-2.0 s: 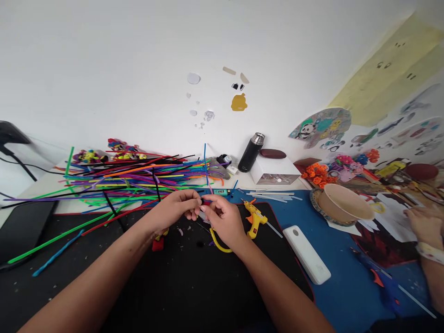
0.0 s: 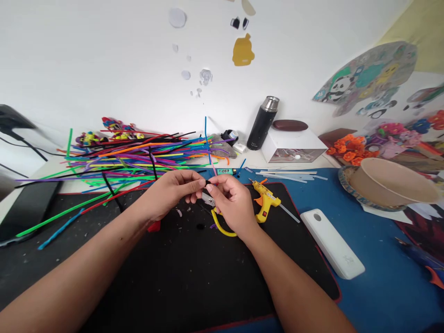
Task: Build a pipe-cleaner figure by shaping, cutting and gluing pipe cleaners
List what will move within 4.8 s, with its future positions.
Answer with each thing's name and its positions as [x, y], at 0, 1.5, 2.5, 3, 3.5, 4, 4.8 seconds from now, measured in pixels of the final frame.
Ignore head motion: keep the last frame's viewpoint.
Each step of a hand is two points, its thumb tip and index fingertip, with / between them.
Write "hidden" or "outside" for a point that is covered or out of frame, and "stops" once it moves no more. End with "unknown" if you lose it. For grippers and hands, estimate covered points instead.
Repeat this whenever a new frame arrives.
left hand: [211, 182]/[205, 191] [209, 187]/[200, 199] [207, 191]/[196, 201] [208, 191]/[198, 199] [207, 182]/[199, 193] [209, 189]/[208, 182] [205, 188]/[207, 190]
right hand: [207, 186]/[209, 186] [207, 192]/[205, 192] [205, 193]/[205, 195] [205, 192]/[205, 192] [208, 183]/[210, 191] [208, 185]/[212, 193] [206, 187]/[209, 194]

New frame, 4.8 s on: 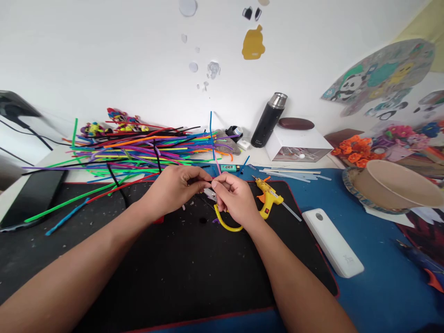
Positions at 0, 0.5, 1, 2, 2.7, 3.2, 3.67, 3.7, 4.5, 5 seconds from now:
left hand: [209, 182]/[211, 184] [210, 181]/[210, 183] [212, 182]/[210, 181] [215, 188]/[216, 180] [211, 186]/[210, 183] [208, 191]/[210, 191] [205, 194]/[208, 199] [204, 194]/[206, 199] [202, 206]/[200, 210] [200, 204]/[198, 212]
right hand: [211, 182]/[213, 189] [211, 180]/[213, 188] [213, 178]/[215, 185] [213, 179]/[215, 187] [208, 187]/[209, 189] [206, 209]/[201, 215] [205, 207]/[200, 211] [206, 206]/[201, 210] [211, 191]/[207, 194] [211, 191]/[206, 192]

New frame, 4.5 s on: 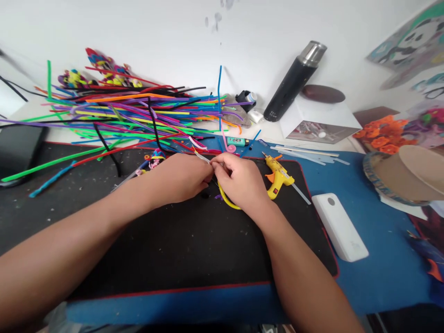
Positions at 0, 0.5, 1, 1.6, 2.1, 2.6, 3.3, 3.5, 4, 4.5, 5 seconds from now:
left hand: [204, 181]/[201, 185] [202, 178]/[200, 186] [207, 180]/[203, 184] [207, 181]/[203, 181] [204, 177]/[198, 184] [208, 182]/[203, 185] [203, 174]/[199, 182] [197, 169]/[195, 178] [204, 186]/[202, 191] [204, 182]/[201, 185] [199, 179]/[197, 187]

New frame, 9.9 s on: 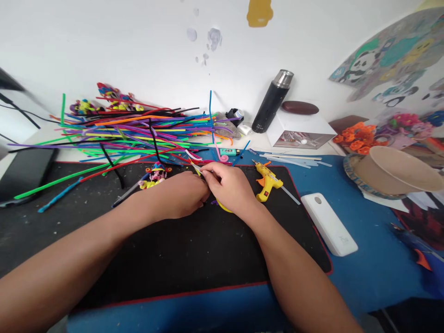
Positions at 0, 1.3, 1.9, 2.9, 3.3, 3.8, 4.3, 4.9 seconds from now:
right hand: [205, 172]/[199, 172] [205, 163]/[207, 168] [209, 160]/[213, 170] [210, 160]/[210, 167] [210, 159]/[212, 167] [208, 163]/[210, 166] [211, 159]/[212, 164] [208, 162]/[210, 168]

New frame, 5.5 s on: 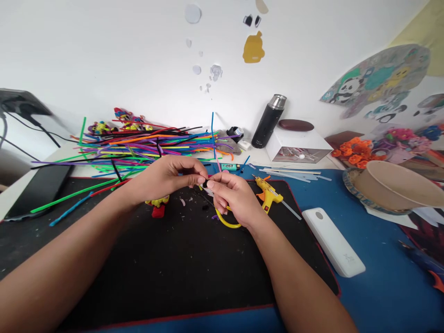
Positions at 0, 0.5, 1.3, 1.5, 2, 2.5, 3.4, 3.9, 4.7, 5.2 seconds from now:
small black pipe-cleaner piece: [206, 183] [212, 176] [212, 174] [212, 174] [211, 175] [216, 171] [206, 178] [205, 178] [204, 185] [202, 184]
left hand: [206, 180]/[205, 182] [215, 184]/[206, 194] [214, 178]/[212, 186] [214, 177]/[212, 186] [213, 180]/[209, 187] [217, 174]/[211, 180] [201, 182]/[199, 182] [201, 183]/[198, 183] [197, 188]/[198, 190] [194, 187]/[196, 188]
right hand: [206, 182]/[209, 187] [212, 174]/[215, 181] [214, 174]/[214, 179] [214, 174]/[214, 178] [212, 175]/[214, 179] [215, 170]/[219, 175] [207, 180]/[209, 184] [204, 182]/[207, 184] [205, 187]/[208, 192] [205, 188]/[208, 193]

